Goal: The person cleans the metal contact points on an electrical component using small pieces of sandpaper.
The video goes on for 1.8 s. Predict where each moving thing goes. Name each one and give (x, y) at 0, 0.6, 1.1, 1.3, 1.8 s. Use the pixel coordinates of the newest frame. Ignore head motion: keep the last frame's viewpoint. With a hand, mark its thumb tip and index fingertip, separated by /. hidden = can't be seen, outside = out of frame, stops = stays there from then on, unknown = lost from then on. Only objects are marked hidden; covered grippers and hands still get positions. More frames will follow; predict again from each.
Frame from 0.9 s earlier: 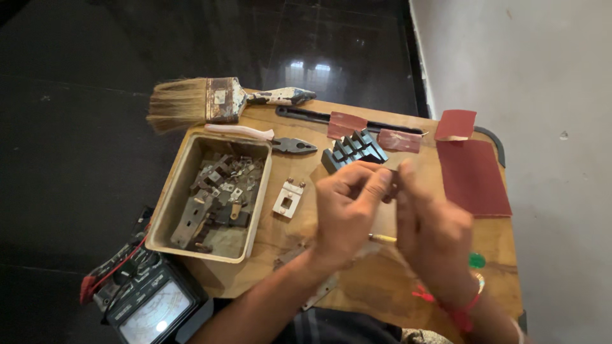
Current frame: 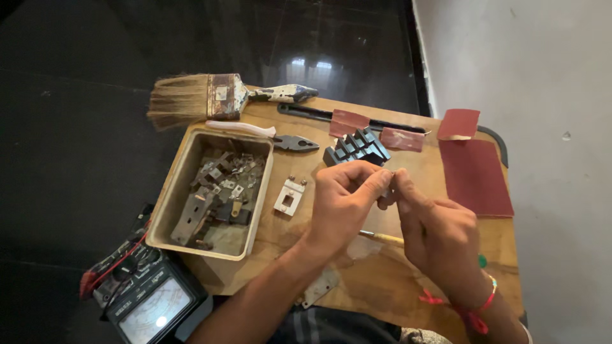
small folded piece of red sandpaper: hidden hidden (420, 180) (399, 186) hidden
right hand: (402, 195)/(398, 168) (399, 199)/(391, 175) (430, 189)/(430, 157) (399, 199)/(405, 173) (395, 199)/(400, 173)

